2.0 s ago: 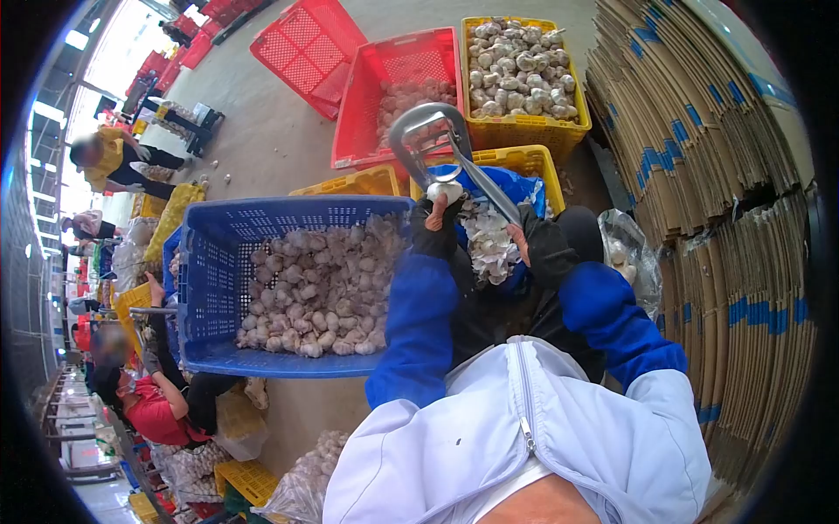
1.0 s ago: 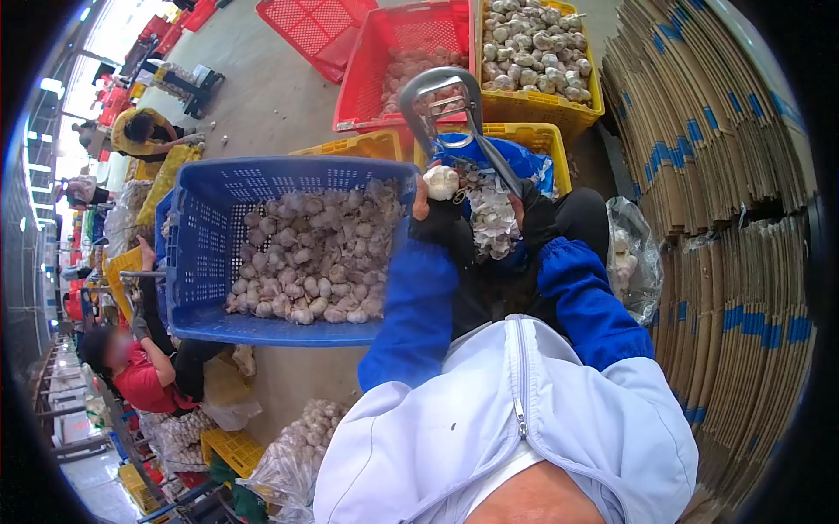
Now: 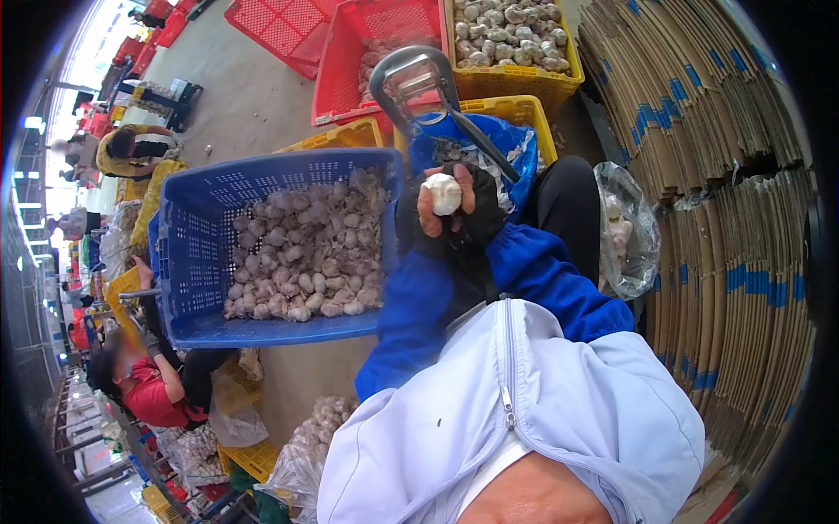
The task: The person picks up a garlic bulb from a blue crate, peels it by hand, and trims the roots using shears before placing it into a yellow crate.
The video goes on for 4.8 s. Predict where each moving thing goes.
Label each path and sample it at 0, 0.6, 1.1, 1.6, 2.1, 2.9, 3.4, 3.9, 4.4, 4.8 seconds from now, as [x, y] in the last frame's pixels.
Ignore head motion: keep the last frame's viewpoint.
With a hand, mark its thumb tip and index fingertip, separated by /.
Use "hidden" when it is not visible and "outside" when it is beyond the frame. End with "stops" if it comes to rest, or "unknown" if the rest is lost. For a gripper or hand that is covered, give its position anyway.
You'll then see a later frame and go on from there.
white garlic bulb: [442, 194] [433, 201] [439, 229] [438, 244] [437, 240] [453, 227] [420, 209] [473, 206] hidden hidden
left hand: [420, 190]/[431, 179] [407, 194]/[428, 182] [446, 210]/[425, 212] [426, 221]/[440, 211] [412, 222]/[444, 216] [466, 234]/[453, 215] [400, 196]/[423, 191] [463, 205]/[474, 209] [311, 254]/[307, 251] [336, 255]/[332, 248]
right hand: [456, 165]/[436, 173] [451, 176]/[431, 191] [440, 234]/[429, 214] [433, 252]/[429, 225] [459, 180]/[442, 193] [463, 194]/[453, 215] [474, 175]/[469, 173] [461, 216]/[461, 194] [616, 216]/[623, 204] [560, 186]/[562, 168]

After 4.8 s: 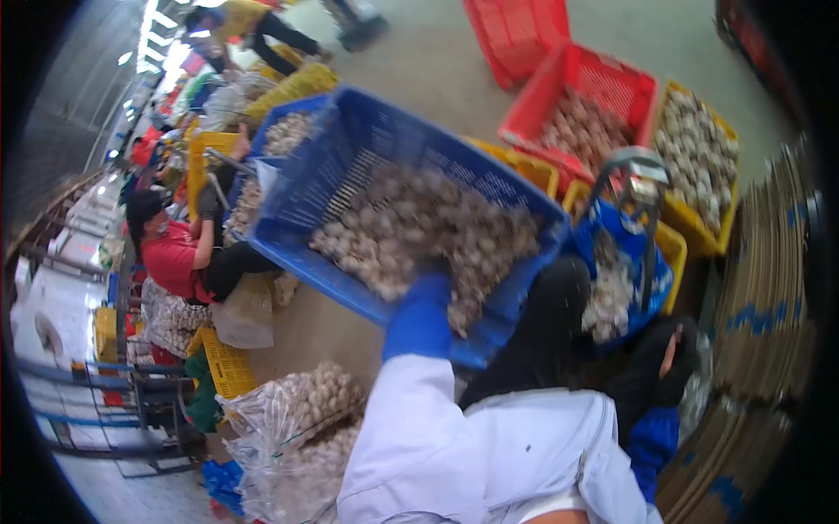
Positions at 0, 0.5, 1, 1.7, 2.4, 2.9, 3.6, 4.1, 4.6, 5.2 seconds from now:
metal lever garlic cutter: [653, 227] [653, 227] [647, 239] [649, 243] [646, 238] [645, 238] [651, 245] [658, 253] stops
white garlic bulb: hidden [485, 228] [594, 265] [592, 247] [619, 240] [617, 237] [594, 256] [641, 298] [604, 300] [606, 326]
left hand: [454, 264]/[452, 255] [490, 238]/[489, 221] [594, 281]/[595, 243] [590, 255]/[596, 242] [622, 244]/[623, 235] [615, 238]/[619, 230] [575, 250]/[591, 245] [585, 286]/[602, 281] [586, 285]/[603, 281] [603, 317]/[609, 299]
right hand: [675, 341]/[685, 329] [617, 318]/[628, 300] [626, 294]/[640, 272] [645, 293]/[659, 281] [652, 299]/[657, 287] [648, 302]/[660, 289] [652, 291]/[663, 277] [666, 290]/[647, 288] [635, 274]/[617, 275] [624, 301]/[609, 307]

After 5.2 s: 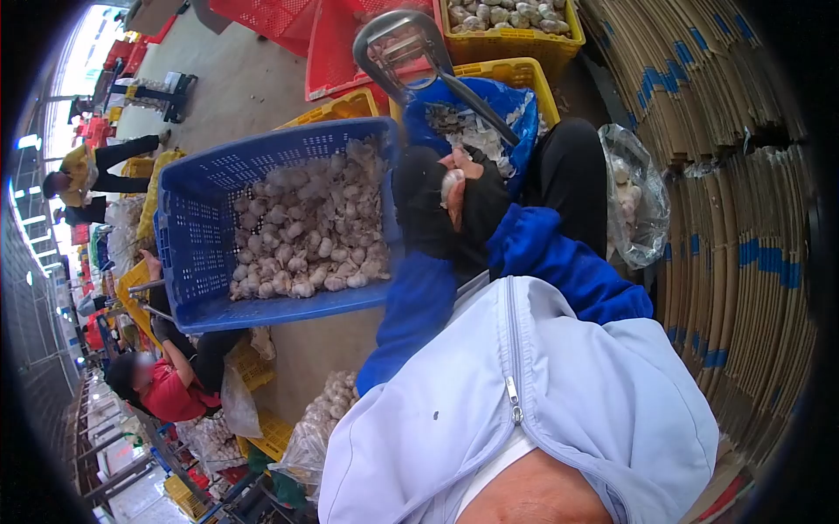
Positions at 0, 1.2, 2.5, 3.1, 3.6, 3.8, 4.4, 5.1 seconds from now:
white garlic bulb: [452, 186] [435, 189] [428, 105] [431, 112] [441, 162] [491, 140] hidden hidden
left hand: [430, 182]/[434, 160] [451, 196]/[435, 176] [424, 96]/[431, 98] [425, 108]/[442, 100] [432, 152]/[452, 151] [459, 169]/[464, 168] [290, 221]/[283, 226] [302, 202]/[307, 197]
right hand: [458, 151]/[445, 167] [443, 161]/[426, 171] [503, 132]/[508, 122] [479, 119]/[489, 113] [439, 177]/[443, 151] [490, 142]/[496, 125] [632, 161]/[632, 154] [490, 154]/[488, 138]

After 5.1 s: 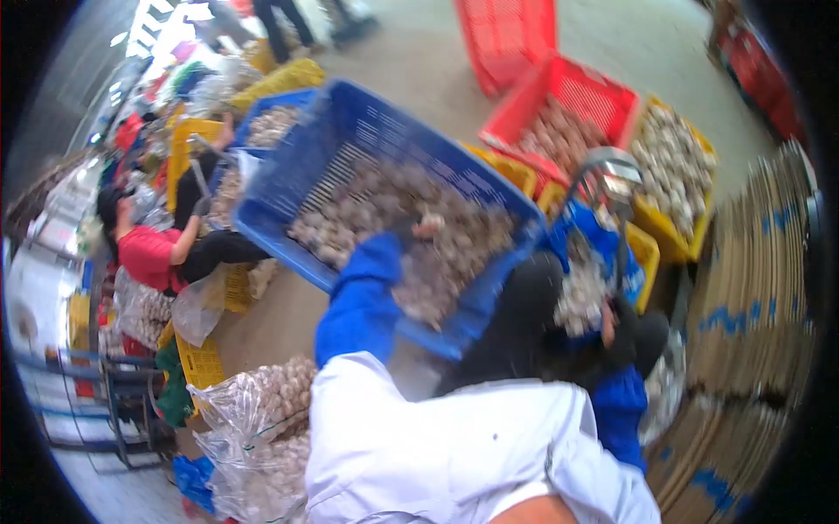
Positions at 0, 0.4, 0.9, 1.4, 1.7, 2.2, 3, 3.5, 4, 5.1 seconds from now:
white garlic bulb: [430, 224] [554, 271] [583, 275] [587, 243] [586, 233] [599, 238] [596, 237] [592, 236] [589, 235] [572, 245]
left hand: [436, 219]/[440, 219] [556, 288]/[560, 255] [581, 294]/[584, 260] [590, 255]/[591, 237] [585, 243]/[588, 232] [580, 223]/[604, 231] [585, 222]/[607, 228] [583, 222]/[596, 223] [584, 217]/[601, 224] [564, 229]/[582, 230]
right hand: [607, 307]/[614, 295] [564, 264]/[552, 253] [588, 279]/[574, 270] [615, 293]/[622, 287] [623, 299]/[627, 295] [629, 302]/[634, 299] [628, 306]/[636, 298] [621, 307]/[631, 297] [613, 303]/[624, 295] [620, 301]/[624, 298]

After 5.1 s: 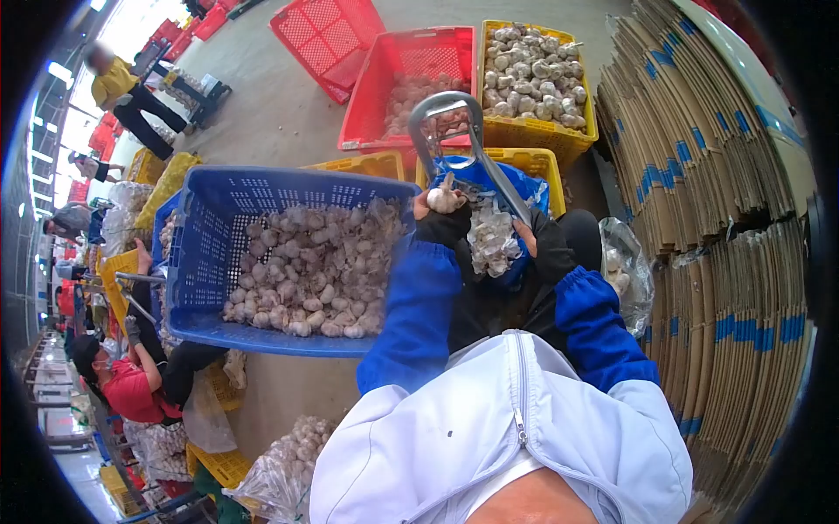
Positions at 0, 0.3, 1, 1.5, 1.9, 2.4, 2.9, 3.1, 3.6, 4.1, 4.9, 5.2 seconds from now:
white garlic bulb: [443, 199] [457, 191] [464, 180] [460, 187] [465, 220] [426, 249] [557, 243] hidden hidden hidden hidden hidden
white garlic bulb: hidden hidden hidden hidden hidden hidden hidden hidden hidden [421, 223] [454, 185] [460, 179]
left hand: [426, 190]/[446, 181] [452, 184]/[465, 183] [452, 175]/[467, 174] [440, 179]/[456, 173] [479, 232]/[465, 208] [414, 235]/[433, 234] [468, 254]/[476, 264] [382, 262]/[376, 262] [320, 277]/[312, 276] [399, 231]/[429, 226] [453, 193]/[456, 182] [467, 183]/[465, 174]
right hand: [519, 222]/[524, 217] [523, 220]/[524, 219] [520, 221]/[528, 216] [497, 206]/[509, 202] [488, 212]/[476, 202] [475, 235]/[481, 224] [553, 238]/[546, 232] [620, 247]/[617, 243] [609, 238]/[595, 242] [419, 234]/[422, 207] [513, 218]/[517, 209] [516, 216]/[523, 210]

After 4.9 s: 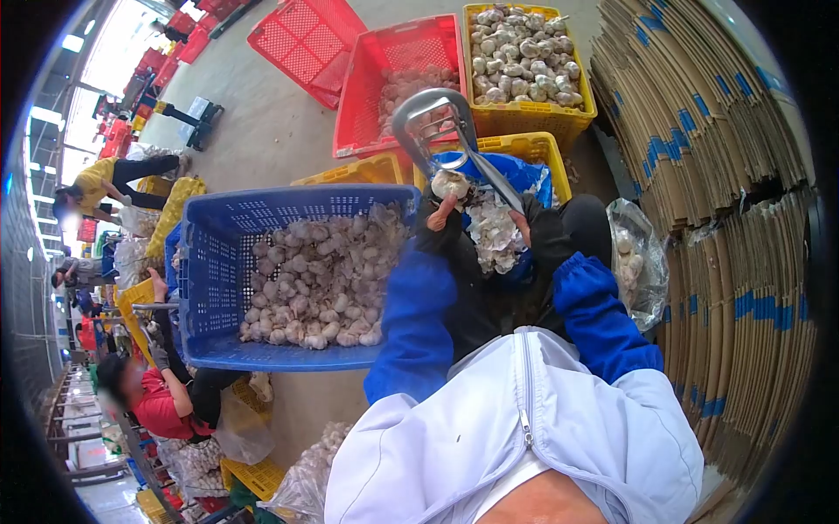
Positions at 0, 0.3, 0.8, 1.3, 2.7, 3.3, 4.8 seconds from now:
white garlic bulb: [450, 185] [454, 179] [452, 173] [445, 199] [450, 178] [433, 216] [467, 234]
left hand: [450, 193]/[451, 181] [461, 183]/[458, 173] [457, 175]/[459, 163] [440, 202]/[444, 185] [422, 172]/[451, 166] [412, 205]/[441, 203] [473, 245]/[455, 224]
right hand: [514, 213]/[518, 203] [516, 212]/[523, 204] [509, 211]/[518, 198] [503, 201]/[508, 195] [516, 211]/[521, 208] [506, 199]/[519, 186] [491, 215]/[473, 213]

